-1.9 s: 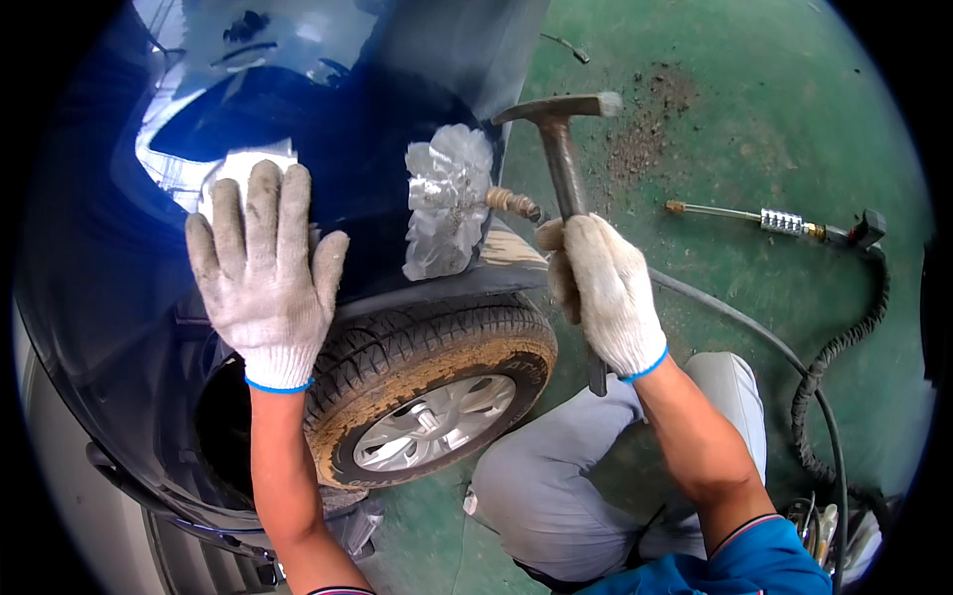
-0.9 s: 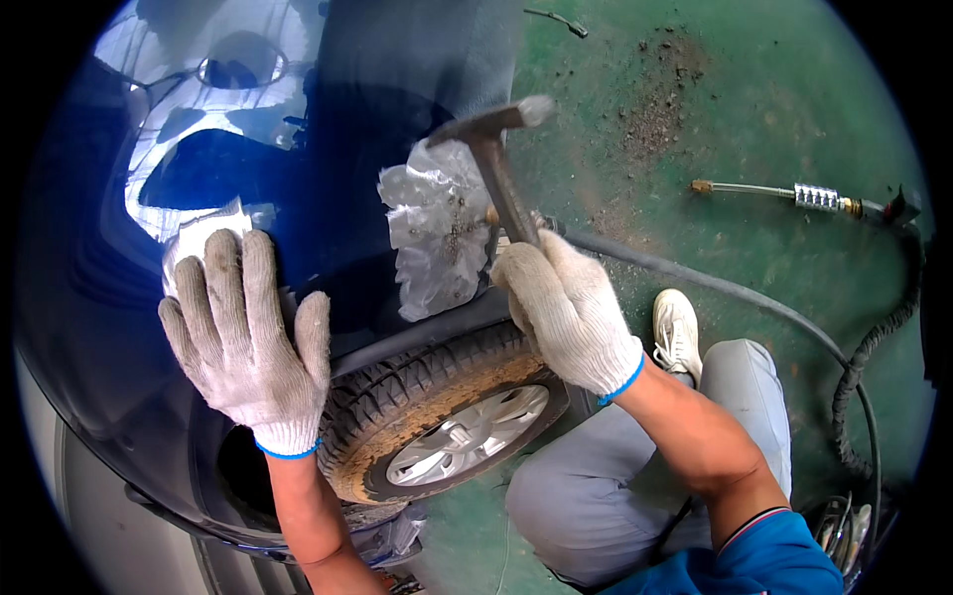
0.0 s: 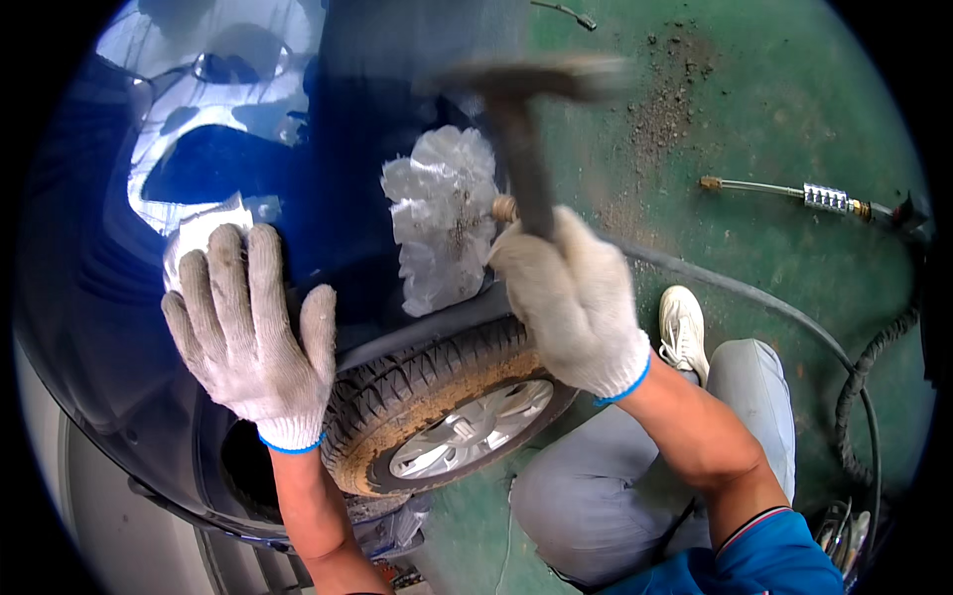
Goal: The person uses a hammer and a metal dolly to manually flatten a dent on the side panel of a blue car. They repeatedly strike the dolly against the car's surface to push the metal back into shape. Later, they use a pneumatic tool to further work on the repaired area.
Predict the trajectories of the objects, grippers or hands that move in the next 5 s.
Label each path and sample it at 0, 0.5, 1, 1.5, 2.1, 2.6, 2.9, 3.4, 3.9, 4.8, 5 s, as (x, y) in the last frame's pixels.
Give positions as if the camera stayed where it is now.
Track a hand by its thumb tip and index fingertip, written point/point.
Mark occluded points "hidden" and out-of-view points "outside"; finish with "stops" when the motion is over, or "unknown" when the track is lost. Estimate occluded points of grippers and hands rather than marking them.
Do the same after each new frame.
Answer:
metal body hammer: (526, 171) (502, 188) (557, 192) (529, 164) (496, 184) (531, 153) (587, 186) (562, 205) (461, 181) (569, 204) (587, 196)
left hand: (310, 278)/(258, 225) (316, 279)/(266, 227) (457, 220)/(417, 142) (455, 276)/(434, 202) (460, 273)/(435, 200) (456, 270)/(435, 198) (413, 231)/(367, 152) (457, 246)/(414, 160) (448, 295)/(426, 208) (430, 229)/(390, 154) (490, 226)/(464, 148)
right hand: (493, 250)/(502, 260) (487, 257)/(498, 259) (542, 230)/(541, 249) (499, 232)/(509, 222) (486, 226)/(502, 224) (485, 218)/(499, 220) (546, 238)/(545, 237) (541, 267)/(545, 263) (454, 265)/(453, 233) (538, 262)/(548, 254) (568, 247)/(569, 243)

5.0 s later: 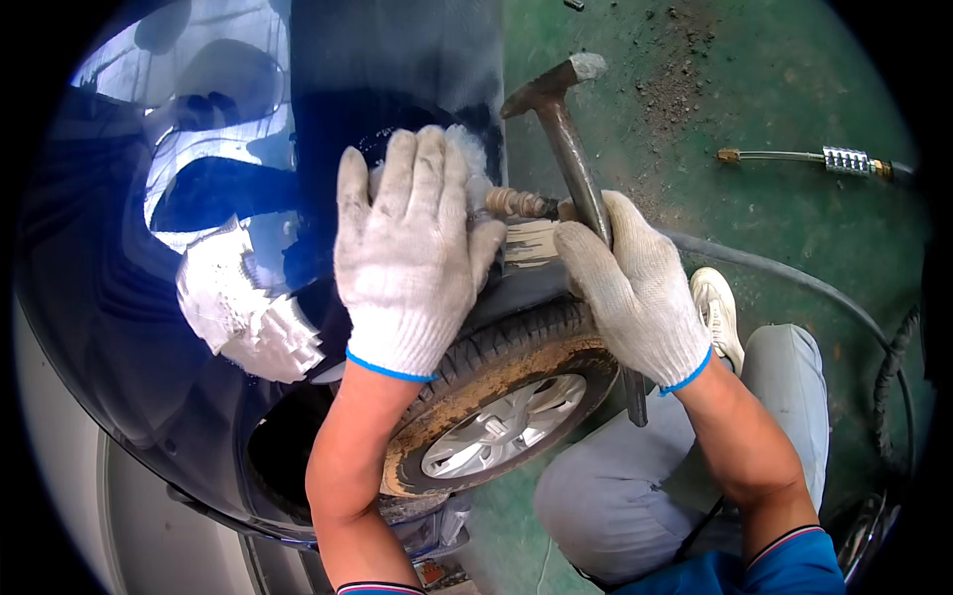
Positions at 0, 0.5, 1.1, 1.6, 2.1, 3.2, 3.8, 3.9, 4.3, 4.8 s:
metal body hammer: (579, 180) (496, 191) (496, 188) (486, 186) (528, 173) (657, 91) (520, 176) (553, 139) (540, 162) (555, 139)
left hand: (487, 222)/(449, 148) (479, 283)/(461, 206) (482, 284)/(458, 208) (481, 286)/(463, 209) (476, 287)/(461, 216) (470, 204)/(434, 142) (480, 275)/(458, 203) stops
right hand: (563, 235)/(568, 231) (502, 253)/(505, 226) (496, 249)/(511, 228) (486, 238)/(511, 220) (489, 242)/(509, 219) (631, 157)/(619, 155) (541, 244)/(549, 230) (549, 226)/(562, 214) (541, 242)/(563, 236) (536, 237)/(554, 234)

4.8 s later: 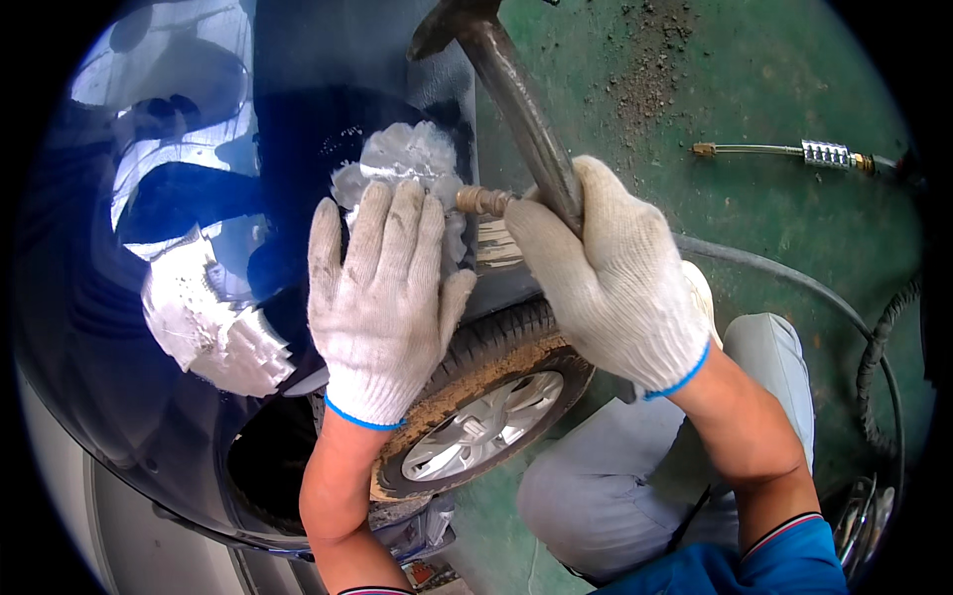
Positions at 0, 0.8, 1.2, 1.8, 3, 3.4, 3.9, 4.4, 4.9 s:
metal body hammer: (533, 134) (550, 151) (613, 146) (517, 177) (499, 196) (507, 187) (506, 204) (526, 182) (516, 192)
left hand: (459, 274)/(436, 202) (454, 271)/(436, 205) (458, 245)/(432, 173) (376, 290)/(345, 210) (382, 275)/(354, 213) (381, 276)/(354, 215) (378, 274)/(354, 215) (382, 269)/(359, 211) (382, 270)/(362, 215)
right hand: (513, 236)/(531, 232) (526, 246)/(558, 244) (587, 208)/(601, 212) (512, 258)/(521, 250) (497, 260)/(516, 254) (505, 259)/(523, 265) (519, 260)/(539, 259) (519, 258)/(538, 258) (518, 268)/(536, 268)

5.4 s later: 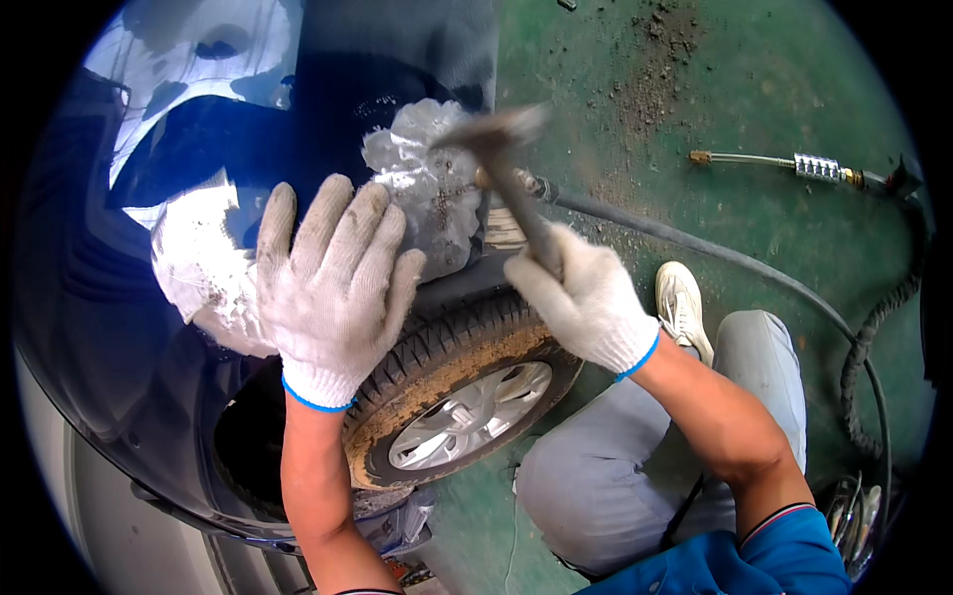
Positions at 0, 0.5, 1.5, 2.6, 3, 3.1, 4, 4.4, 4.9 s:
metal body hammer: (518, 204) (515, 177) (494, 207) (507, 187) (518, 186) (509, 189) (639, 180) (578, 107) (694, 125)
left hand: (400, 252)/(391, 211) (405, 248)/(393, 212) (394, 279)/(388, 246) (310, 274)/(279, 234) (316, 269)/(289, 232) (317, 269)/(291, 232) (306, 270)/(287, 256) (330, 272)/(309, 243) (355, 210)/(325, 158)
right hand: (518, 266)/(529, 254) (509, 242)/(526, 232) (499, 260)/(517, 246) (500, 246)/(519, 226) (504, 242)/(521, 225) (505, 241)/(522, 224) (602, 220)/(612, 229) (522, 137)/(548, 143) (647, 146)/(632, 138)

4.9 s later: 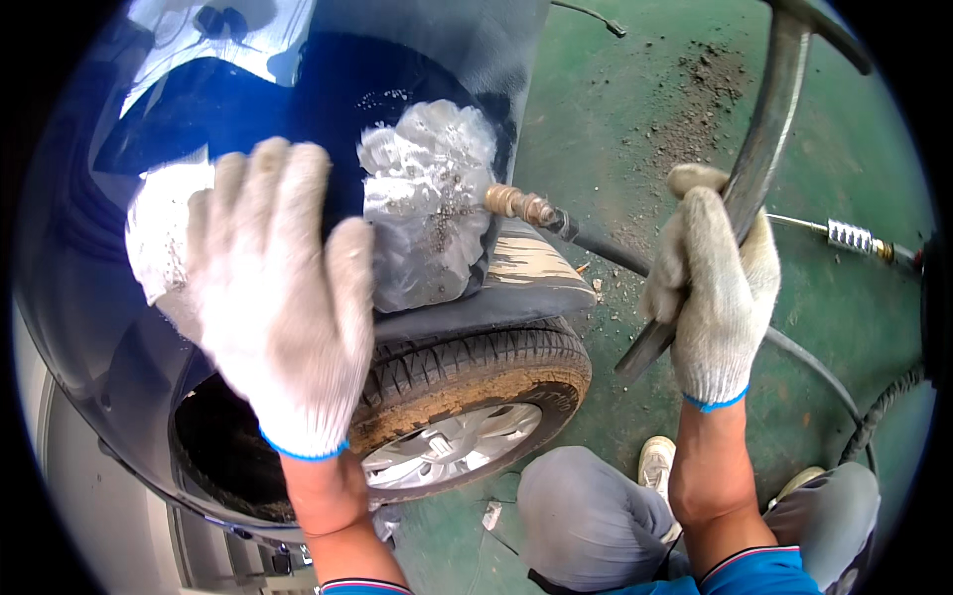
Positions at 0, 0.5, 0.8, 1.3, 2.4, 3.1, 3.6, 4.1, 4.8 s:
metal body hammer: (752, 171) (651, 128) (508, 203) (568, 154) (513, 191) (560, 194) (545, 213) (553, 221) (560, 180)
left hand: (335, 215)/(307, 147) (456, 240)/(446, 144) (323, 240)/(297, 158) (309, 227)/(272, 159) (308, 231)/(276, 168) (303, 236)/(274, 174) (300, 236)/(271, 176) (310, 237)/(278, 179) (310, 238)/(281, 180)
right hand: (695, 188)/(676, 176) (667, 214)/(617, 181) (527, 293)/(515, 293) (568, 263)/(537, 270) (529, 265)/(524, 285) (530, 296)/(527, 304) (558, 308)/(556, 311) (561, 307)/(557, 315) (536, 278)/(532, 304)

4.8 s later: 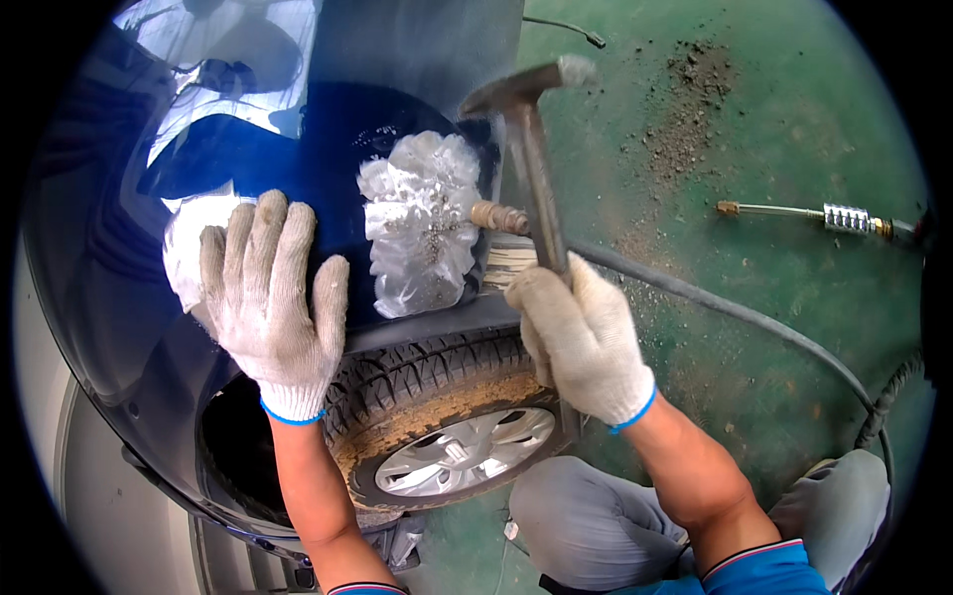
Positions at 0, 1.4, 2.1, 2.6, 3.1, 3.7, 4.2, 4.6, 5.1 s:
metal body hammer: (539, 193) (486, 214) (566, 178) (489, 168) (477, 178) (584, 149) (561, 118) (677, 79) (576, 110)
left hand: (330, 254)/(303, 207) (334, 266)/(310, 222) (459, 204)/(426, 127) (446, 270)/(427, 201) (443, 268)/(432, 199) (456, 190)/(424, 114) (435, 237)/(408, 162) (474, 190)/(444, 128) (413, 283)/(372, 221)
right hand: (522, 281)/(522, 305) (486, 297)/(498, 302) (539, 243)/(531, 267) (480, 251)/(479, 267) (480, 274)/(470, 277) (563, 205)/(538, 251) (561, 203)/(550, 187) (614, 138)/(616, 119) (555, 148)/(561, 137)

